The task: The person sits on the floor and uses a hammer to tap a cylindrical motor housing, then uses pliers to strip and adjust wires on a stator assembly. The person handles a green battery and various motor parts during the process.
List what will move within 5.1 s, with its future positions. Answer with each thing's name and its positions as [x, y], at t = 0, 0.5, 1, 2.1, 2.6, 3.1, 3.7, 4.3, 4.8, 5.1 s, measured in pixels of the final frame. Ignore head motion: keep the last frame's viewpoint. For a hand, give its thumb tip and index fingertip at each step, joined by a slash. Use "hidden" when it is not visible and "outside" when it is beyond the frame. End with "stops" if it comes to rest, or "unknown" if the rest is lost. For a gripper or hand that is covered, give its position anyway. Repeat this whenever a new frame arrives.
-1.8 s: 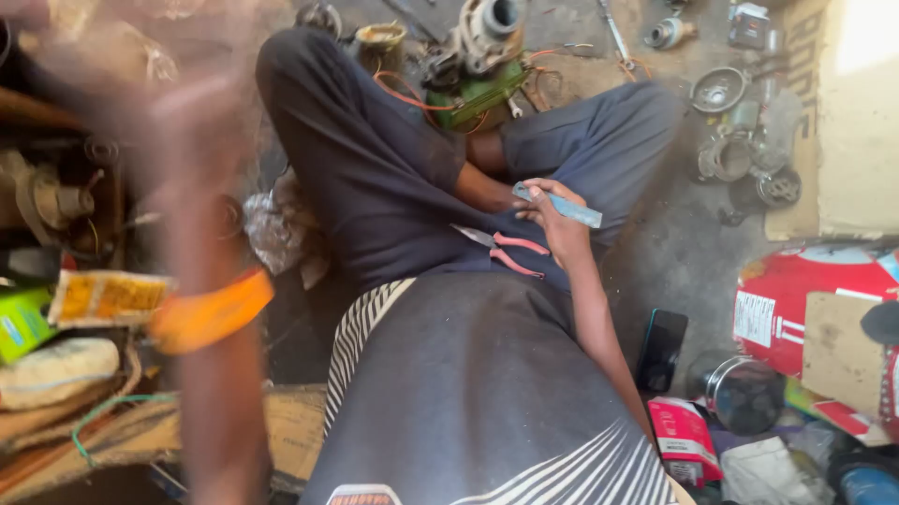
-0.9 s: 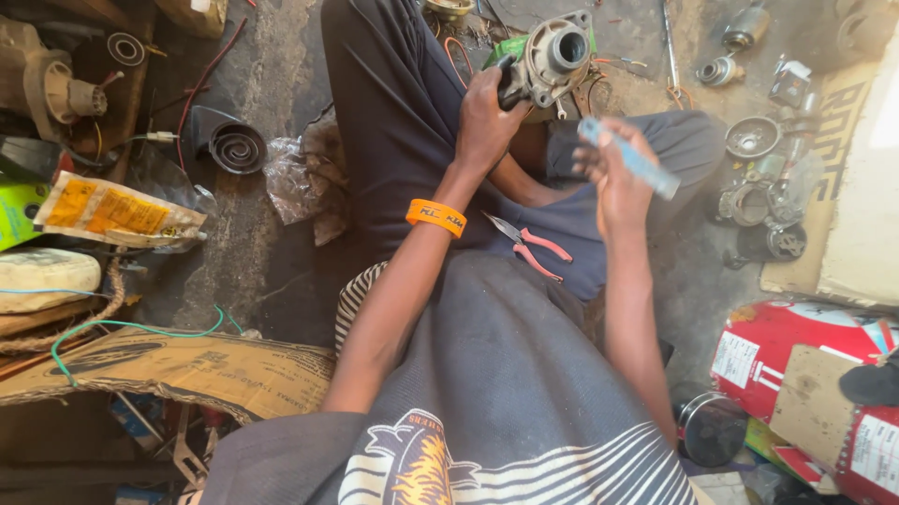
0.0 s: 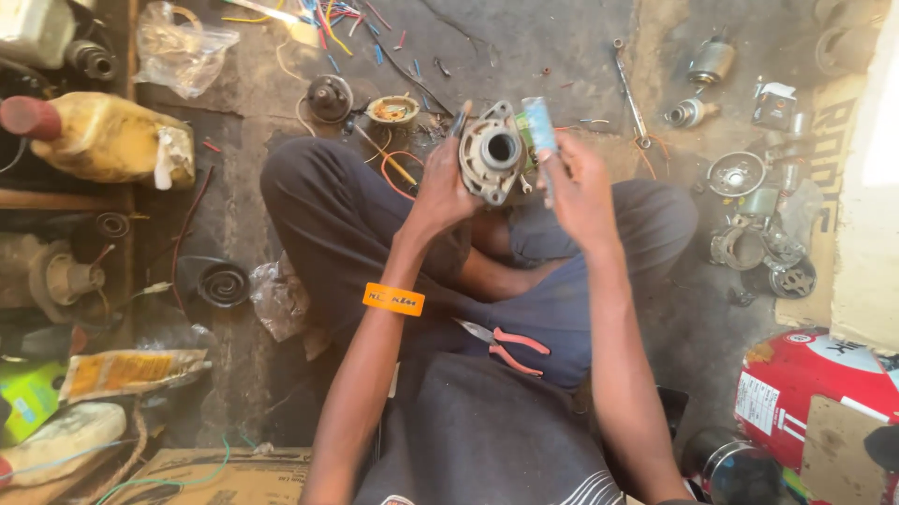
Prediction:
cylindrical metal motor housing: [494, 151] [489, 159] [497, 171] [513, 140] [513, 141] [501, 145] [506, 138] [511, 134] [511, 156] [500, 171]
flat blue metal bar: [541, 137] [521, 136] [543, 179] [538, 121] [535, 116] [524, 118] [523, 111] [548, 157] [543, 221] [548, 222]
left hand: [495, 185]/[478, 130] [479, 193]/[475, 140] [467, 200]/[484, 138] [528, 175]/[497, 84] [525, 174]/[491, 96] [514, 168]/[484, 111] [513, 167]/[488, 109] [523, 165]/[490, 117] [499, 100]/[462, 100] [485, 118]/[453, 119]
right hand: [542, 151]/[533, 138] [525, 153]/[529, 110] [547, 199]/[554, 159] [547, 141]/[546, 99] [540, 145]/[545, 109] [531, 146]/[535, 104] [535, 143]/[539, 102] [554, 183]/[560, 152] [548, 235]/[550, 211] [551, 234]/[552, 211]

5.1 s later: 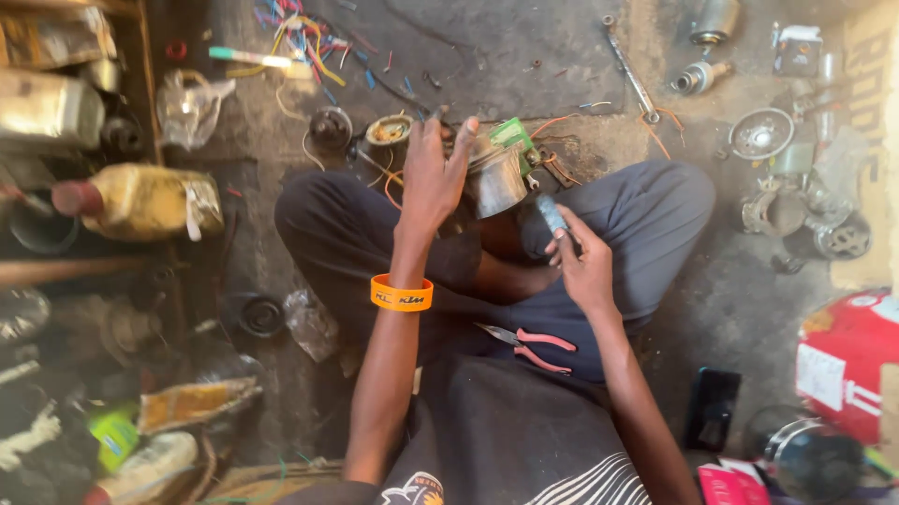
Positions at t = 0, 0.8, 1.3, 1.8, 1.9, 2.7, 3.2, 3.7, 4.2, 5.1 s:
flat blue metal bar: [553, 219] [594, 196] [567, 241] [573, 246] [573, 242] [558, 251] [561, 245] [561, 256] stops
left hand: [472, 131]/[444, 134] [503, 222]/[436, 151] [506, 218]/[459, 160] [510, 218]/[462, 161] [508, 219]/[462, 160] [514, 208]/[466, 164] [515, 208]/[472, 175] [516, 212]/[467, 167] [515, 212]/[469, 171] [499, 211]/[457, 172]
right hand: [558, 231]/[556, 207] [570, 218]/[580, 206] [555, 240]/[558, 226] [556, 235]/[556, 233] [561, 232]/[557, 217] [531, 237]/[530, 217] stops

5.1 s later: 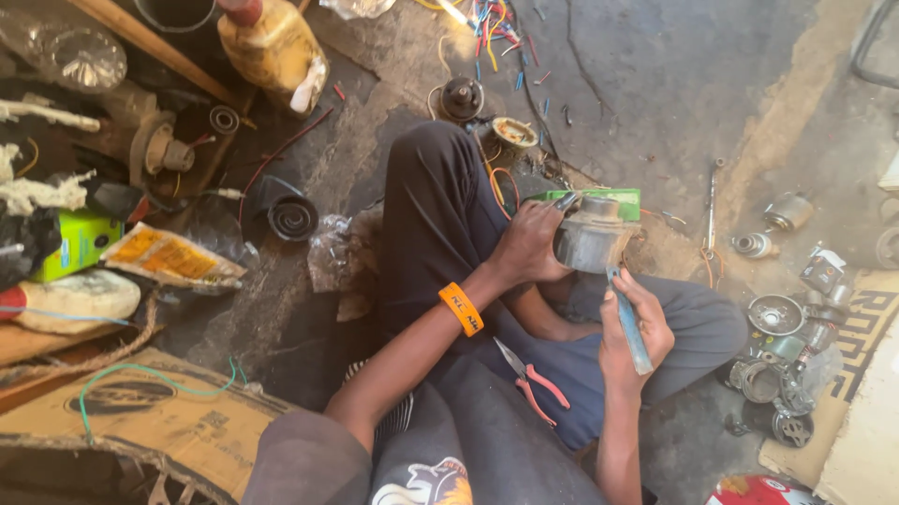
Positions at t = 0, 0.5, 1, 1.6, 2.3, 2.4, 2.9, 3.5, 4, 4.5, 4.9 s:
cylindrical metal motor housing: [594, 236] [593, 238] [595, 239] [595, 235] [593, 230] [595, 228] [596, 230] [594, 227] [597, 220] [592, 222] [609, 223]
flat blue metal bar: [629, 323] [641, 316] [655, 312] [615, 326] [695, 293] [713, 291] [730, 288] [672, 325] [700, 268] [672, 211] [688, 221]
left hand: [576, 259]/[568, 209] [576, 261]/[573, 210] [578, 263]/[577, 202] [582, 262]/[570, 199] [577, 252]/[562, 204] [577, 254]/[563, 212] [579, 255]/[570, 196] [573, 247]/[574, 193] [581, 244]/[571, 196] [576, 246]/[565, 197] [581, 243]/[605, 186]
right hand: [611, 288]/[622, 274] [619, 278]/[630, 261] [628, 263]/[634, 249] [591, 306]/[596, 284] [679, 241]/[665, 236] [702, 244]/[679, 244] [680, 235]/[659, 254] [635, 274]/[630, 259] [693, 239]/[695, 227] [729, 167]/[697, 205] [679, 203]/[660, 232]

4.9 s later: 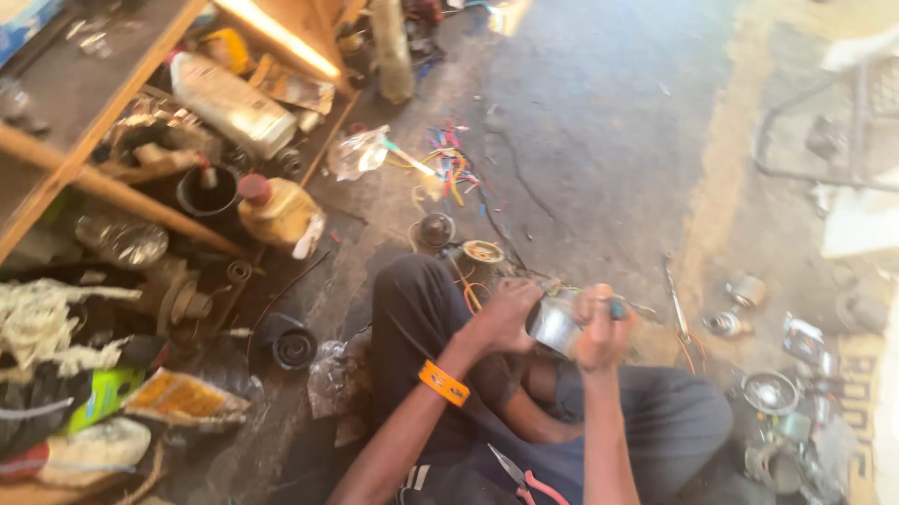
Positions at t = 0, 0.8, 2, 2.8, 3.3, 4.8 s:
flat blue metal bar: [614, 309] [600, 318] hidden [633, 312] [667, 436] [613, 390]
left hand: [540, 343]/[548, 291] [533, 325]/[546, 300] [545, 311]/[545, 288] [566, 351]/[541, 283] [542, 366]/[563, 287] [571, 325]/[530, 270]
right hand: [601, 295]/[596, 322] [581, 301]/[579, 330] [545, 305]/[539, 312] [626, 293]/[607, 323] [648, 416]/[629, 424] [608, 398]/[603, 404]

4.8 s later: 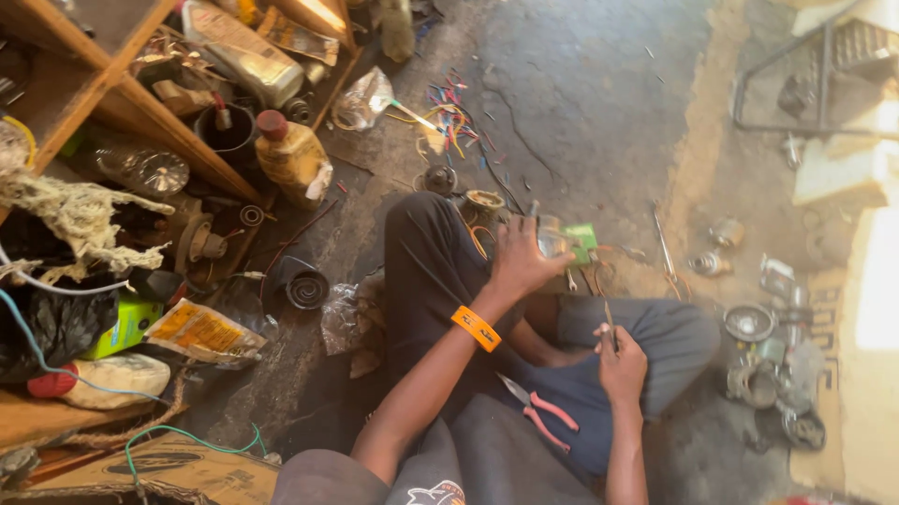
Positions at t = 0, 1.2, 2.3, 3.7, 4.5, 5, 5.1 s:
cylindrical metal motor housing: [551, 241] [570, 307] [583, 353] [682, 421] [682, 404] stops
flat blue metal bar: [610, 320] [584, 334] [620, 330] [710, 442] [709, 332] [642, 210] [642, 210]
green battery: [577, 244] [577, 244] [577, 244] [575, 234] [590, 169] [570, 161] [570, 161]
left hand: [571, 257]/[531, 206] [554, 327]/[573, 277] [563, 377]/[579, 314] [559, 273]/[566, 217] [572, 180]/[598, 140] [515, 239]/[510, 205] [479, 241]/[472, 211]
right hand: [605, 326]/[600, 334] [585, 342]/[589, 344] [611, 339]/[588, 336] [683, 430]/[686, 438] [699, 345]/[711, 341] [635, 285]/[631, 285] [560, 333]/[557, 331]

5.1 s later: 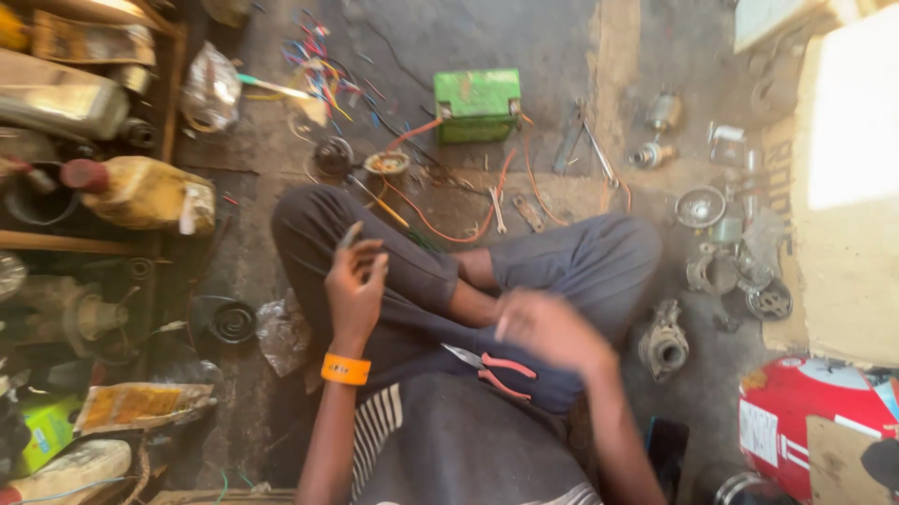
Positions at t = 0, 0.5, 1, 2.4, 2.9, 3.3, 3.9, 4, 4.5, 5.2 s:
pink-handled needle-nose pliers: [487, 368] [484, 353] [505, 260] hidden hidden hidden hidden hidden hidden hidden
left hand: [382, 259]/[362, 225] [243, 247]/[231, 229] [51, 351]/[11, 341] [277, 22]/[250, 39] [284, 22]/[239, 36] [288, 33]/[242, 46] [286, 29]/[240, 41] [285, 29]/[239, 42] [279, 22]/[234, 34] [277, 20]/[230, 32]
right hand: [505, 328]/[504, 323] [473, 383]/[474, 346] [483, 294]/[477, 254] outside outside outside outside outside outside outside

